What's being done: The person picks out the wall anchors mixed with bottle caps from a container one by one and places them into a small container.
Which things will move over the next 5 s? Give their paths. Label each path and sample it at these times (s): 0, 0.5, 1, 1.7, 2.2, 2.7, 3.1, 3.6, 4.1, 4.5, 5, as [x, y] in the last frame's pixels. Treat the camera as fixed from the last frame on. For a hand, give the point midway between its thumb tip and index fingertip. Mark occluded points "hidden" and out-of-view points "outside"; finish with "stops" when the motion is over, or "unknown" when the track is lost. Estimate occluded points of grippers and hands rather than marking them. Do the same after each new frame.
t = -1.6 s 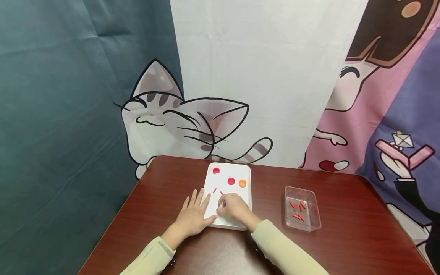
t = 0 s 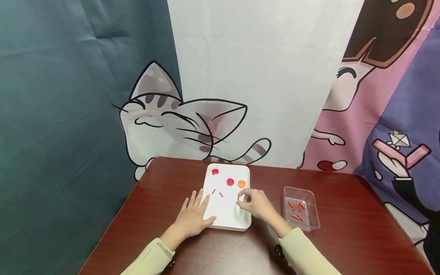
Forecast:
red wall anchor: [238, 199] [250, 198] [261, 197] [272, 196] [281, 195] [289, 194] [293, 196] [295, 198] hidden hidden hidden
right hand: [238, 202] [250, 202] [261, 200] [271, 200] [280, 198] [289, 199] [294, 200] [296, 202] [296, 201] [288, 199] [277, 195]

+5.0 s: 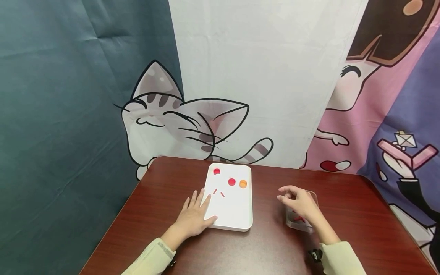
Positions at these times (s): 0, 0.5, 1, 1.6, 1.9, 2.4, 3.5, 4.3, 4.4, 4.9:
right hand: [279, 196] [271, 194] [264, 192] [255, 190] [250, 190] [242, 190] [228, 193] [223, 196] stops

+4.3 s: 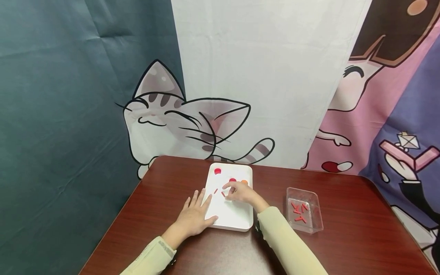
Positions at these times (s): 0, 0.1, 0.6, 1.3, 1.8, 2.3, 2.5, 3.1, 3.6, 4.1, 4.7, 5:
red wall anchor: [223, 194] [223, 194] [223, 194] [223, 194] [222, 195] [223, 195] [225, 195] [230, 193] [236, 193] [243, 192] [252, 193] [258, 193]
right hand: [224, 195] [224, 196] [223, 196] [223, 197] [221, 198] [222, 199] [224, 198] [229, 196] [235, 196] [242, 196] [252, 196] [257, 196]

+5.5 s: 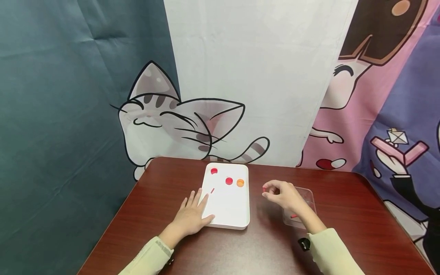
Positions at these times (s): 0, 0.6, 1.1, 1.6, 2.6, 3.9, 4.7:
red wall anchor: [264, 189] [276, 191] [285, 193] [289, 197] hidden hidden hidden
right hand: [263, 193] [276, 195] [284, 198] [289, 202] [287, 200] [261, 192] [246, 190]

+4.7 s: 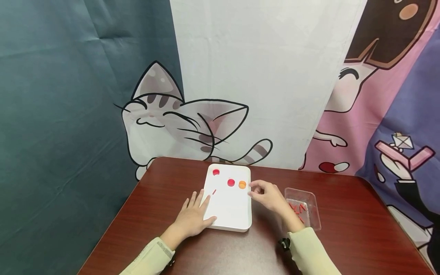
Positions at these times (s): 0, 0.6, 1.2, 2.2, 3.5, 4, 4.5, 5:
right hand: [249, 191] [240, 192] [231, 191] [219, 191] [213, 194] stops

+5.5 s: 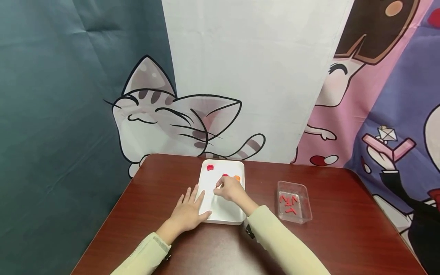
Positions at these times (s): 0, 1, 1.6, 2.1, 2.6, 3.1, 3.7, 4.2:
red wall anchor: [216, 187] [242, 188] [259, 188] [271, 187] [281, 189] [290, 192] [297, 197] [295, 203]
right hand: [215, 191] [242, 190] [258, 191] [270, 191] [281, 193] [290, 196] [299, 200] unknown

